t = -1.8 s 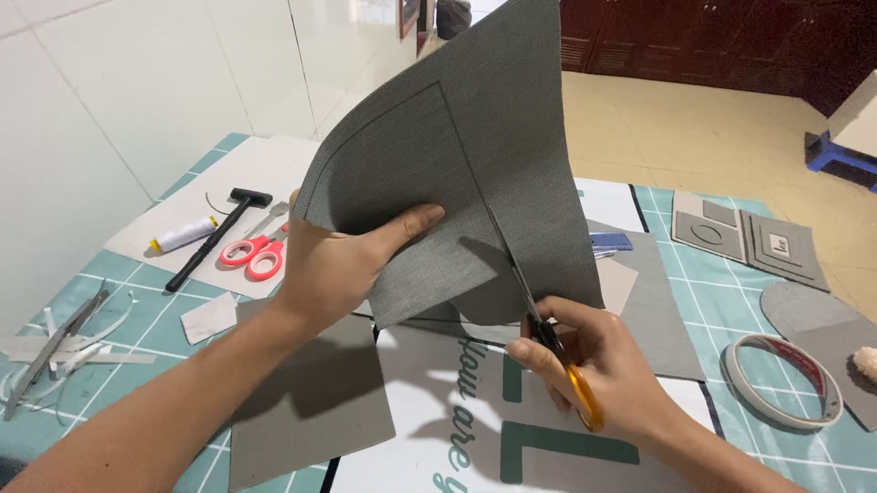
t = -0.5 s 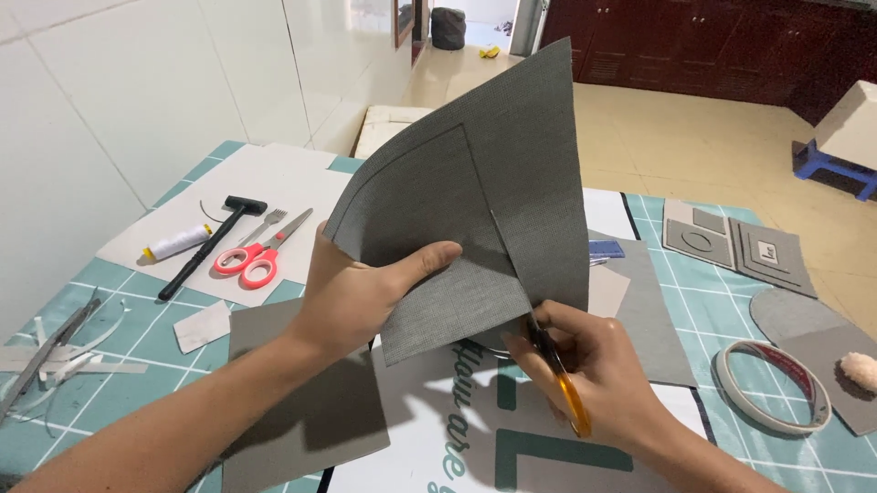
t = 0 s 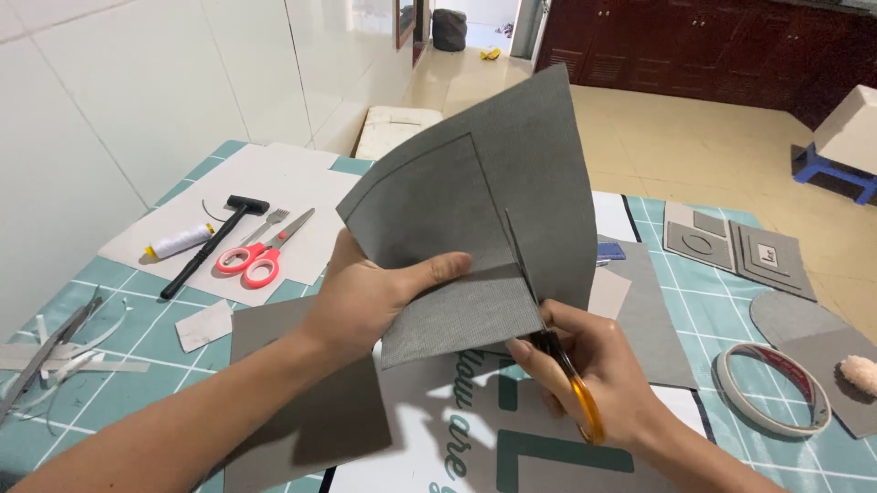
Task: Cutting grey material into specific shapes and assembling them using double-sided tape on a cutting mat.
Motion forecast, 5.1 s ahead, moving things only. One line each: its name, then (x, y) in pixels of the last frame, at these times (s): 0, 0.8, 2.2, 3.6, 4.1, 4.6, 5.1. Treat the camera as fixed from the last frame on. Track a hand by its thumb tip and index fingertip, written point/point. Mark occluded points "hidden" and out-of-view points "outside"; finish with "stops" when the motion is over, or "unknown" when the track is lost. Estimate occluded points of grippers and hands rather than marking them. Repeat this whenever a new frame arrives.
grey rectangular panel with traced outline: (441, 246) (451, 264) (465, 290) (478, 314) (474, 315) (481, 327) (478, 328)
orange-handled scissors: (551, 345) (555, 356) (564, 364) (565, 342) (563, 338) (570, 328) (568, 329)
irregular grey offcut: (548, 192) (540, 202) (560, 199) (583, 197) (579, 187) stops
left hand: (468, 256)/(451, 232) (476, 271)/(461, 235) (471, 260)/(455, 273) (488, 285)/(475, 267) (486, 283)/(471, 262) (499, 304)/(495, 278) (498, 306)/(494, 280)
right hand: (509, 345)/(525, 361) (508, 346)/(516, 351) (524, 354)/(534, 360) (504, 357)/(515, 332) (506, 349)/(520, 333) (541, 336)/(529, 331) (525, 342)/(526, 329)

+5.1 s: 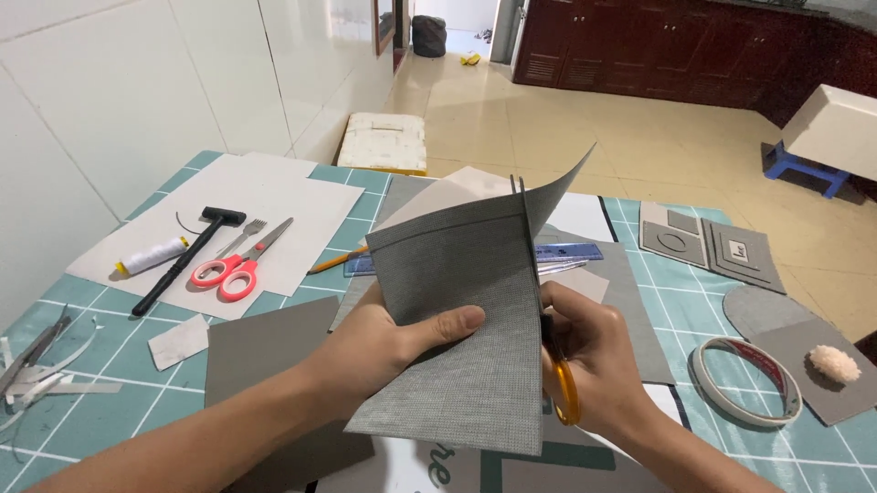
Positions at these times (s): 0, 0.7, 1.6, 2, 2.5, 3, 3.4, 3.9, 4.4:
grey rectangular panel with traced outline: (459, 336) (461, 334) (427, 195) (423, 203) (394, 203) (389, 203) (347, 163) (412, 207) (417, 214)
orange-handled scissors: (548, 333) (551, 324) (556, 339) (553, 328) (549, 328) (526, 348) (549, 355) (544, 326) (548, 326)
irregular grey offcut: (554, 196) (553, 193) (581, 219) (573, 217) (555, 212) (535, 234) (505, 249) (560, 276) (572, 283)
left hand: (478, 313)/(474, 286) (482, 319)/(471, 283) (370, 197)/(378, 171) (405, 225)/(402, 197) (376, 203)/(362, 190) (364, 198)/(355, 183) (332, 168)/(316, 157) (389, 212)/(379, 199) (397, 220)/(394, 206)
right hand: (506, 348)/(507, 334) (504, 331)/(517, 333) (510, 343)/(531, 351) (510, 340)/(531, 343) (513, 330)/(530, 339) (485, 350)/(502, 359) (505, 366)/(542, 396) (510, 336)/(520, 352) (510, 334)/(519, 345)

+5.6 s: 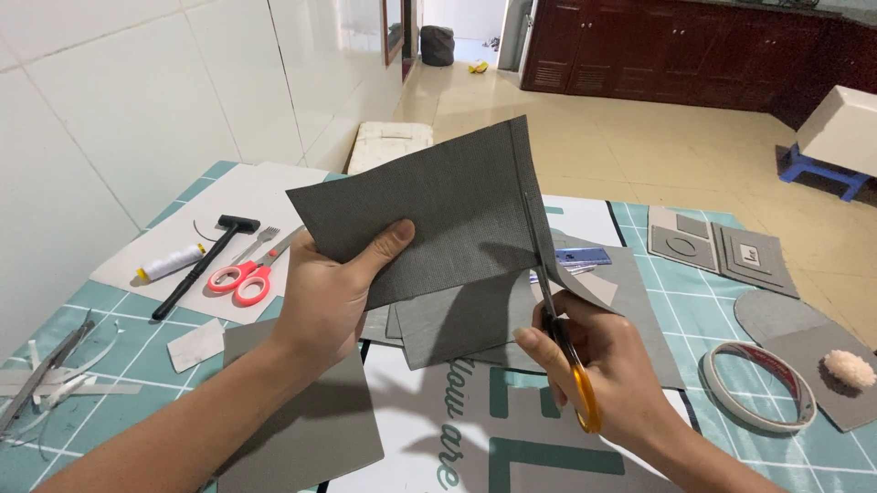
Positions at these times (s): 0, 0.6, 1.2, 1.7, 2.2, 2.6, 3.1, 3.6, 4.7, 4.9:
grey rectangular panel with traced outline: (422, 219) (420, 220) (441, 241) (440, 237) (460, 260) (459, 256) (471, 277) (470, 277) (480, 293) (466, 275)
orange-handled scissors: (558, 333) (557, 334) (562, 329) (563, 330) (578, 339) (575, 336) (587, 336) (587, 339) (591, 316) (615, 289)
irregular grey offcut: (575, 288) (581, 293) (593, 284) (584, 279) (598, 270) (595, 270) (604, 279) (601, 279) (554, 311) (545, 316)
left hand: (407, 227)/(399, 217) (408, 229)/(404, 219) (423, 245)/(418, 229) (418, 244)/(392, 236) (437, 262)/(407, 246) (435, 260)/(404, 249) (450, 275)/(435, 263) (449, 274)/(440, 262) (460, 287)/(412, 273) (445, 266)/(438, 254)
right hand: (516, 335)/(531, 343) (518, 337)/(538, 355) (528, 328)/(541, 344) (523, 328)/(549, 357) (532, 327)/(532, 325) (528, 326)/(539, 336) (548, 338)/(533, 317) (547, 340)/(539, 318) (542, 336)/(545, 314) (576, 287)/(577, 298)

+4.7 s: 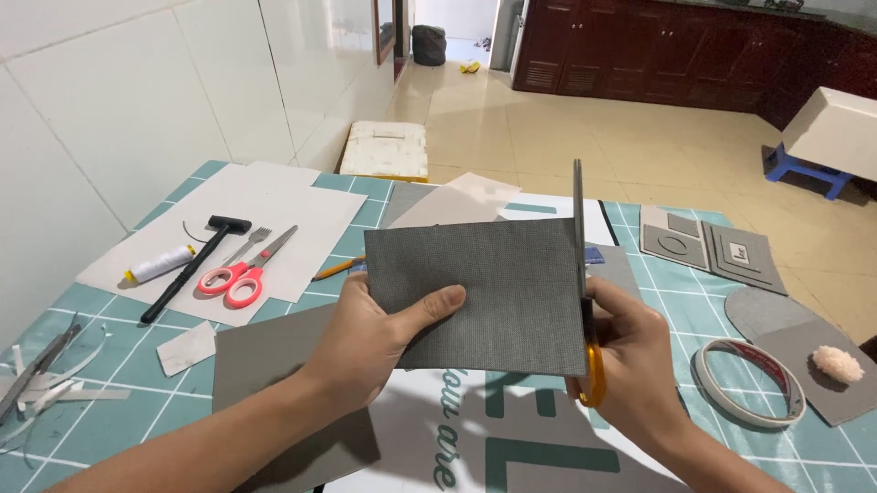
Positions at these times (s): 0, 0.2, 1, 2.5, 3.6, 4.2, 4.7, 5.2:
grey rectangular panel with traced outline: (477, 296) (462, 278) (289, 311) (360, 270) (486, 295) stops
orange-handled scissors: (588, 318) (612, 293) (583, 287) (607, 400) stops
plain grey rectangular sheet: (296, 408) (296, 408) (296, 408) (289, 149) (487, 229) stops
irregular grey offcut: (519, 374) (504, 391) stops
left hand: (457, 290)/(407, 275) (442, 268)/(434, 257) (317, 283)/(297, 290) (302, 222)/(313, 157) (434, 288)/(447, 291) (431, 275)/(434, 307) (426, 271)/(434, 299) (424, 270)/(435, 300)
right hand: (539, 338)/(542, 316) (572, 289)/(574, 299) (555, 300)/(613, 264) (548, 323)/(520, 283) (540, 318)/(519, 294) (544, 300)/(516, 308) (539, 308)/(511, 304) (539, 307)/(511, 309)

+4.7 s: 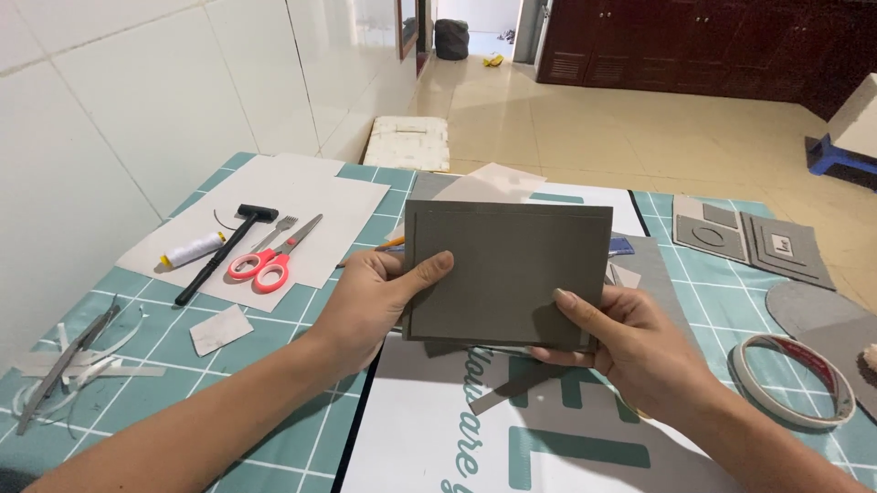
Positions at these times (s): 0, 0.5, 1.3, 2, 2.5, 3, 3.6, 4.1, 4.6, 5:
left hand: (446, 256)/(454, 285) (444, 255)/(455, 286) (446, 258)/(419, 307) (450, 260)/(411, 311) (447, 262)/(439, 302) (447, 262)/(423, 307) (454, 279)/(402, 300) (456, 272)/(439, 308) (452, 272)/(448, 298) (453, 272)/(449, 298)
right hand: (563, 296)/(534, 293) (562, 295)/(533, 298) (581, 281)/(557, 294) (596, 280)/(596, 242) (598, 283)/(590, 241) (595, 282)/(586, 240) (592, 275)/(581, 240) (598, 269)/(597, 244) (601, 270)/(619, 263) (602, 269)/(619, 263)

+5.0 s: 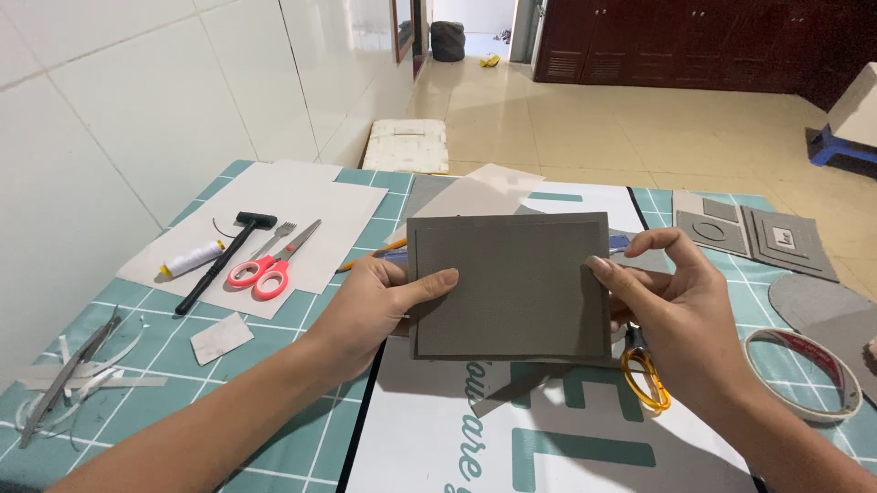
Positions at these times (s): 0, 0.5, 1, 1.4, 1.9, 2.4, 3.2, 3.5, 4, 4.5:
grey rectangular panel with traced outline: (508, 289) (509, 289) (508, 289) (509, 290) (508, 286) (509, 283) (507, 286) (504, 285) (505, 285) (383, 304)
plain grey rectangular sheet: (507, 219) (508, 220) (508, 221) (510, 221) (509, 217) (510, 214) (507, 215) (503, 213) (506, 212) (355, 376)
irregular grey offcut: (528, 379) (528, 379) (528, 379) (528, 379) (528, 379) (528, 379) (528, 379) (528, 379) (528, 379) (562, 300)
left hand: (456, 274)/(452, 301) (453, 277)/(453, 306) (455, 274)/(449, 309) (454, 275)/(459, 297) (451, 265)/(442, 304) (445, 255)/(434, 306) (448, 258)/(431, 305) (447, 261)/(431, 304) (447, 260)/(443, 300) (343, 280)/(298, 293)
right hand: (605, 267)/(622, 261) (602, 266)/(622, 260) (570, 310)/(563, 241) (571, 340)/(572, 223) (566, 340)/(571, 221) (564, 340)/(574, 220) (574, 319)/(575, 223) (578, 304)/(595, 203) (577, 308)/(586, 205) (570, 312)/(558, 291)

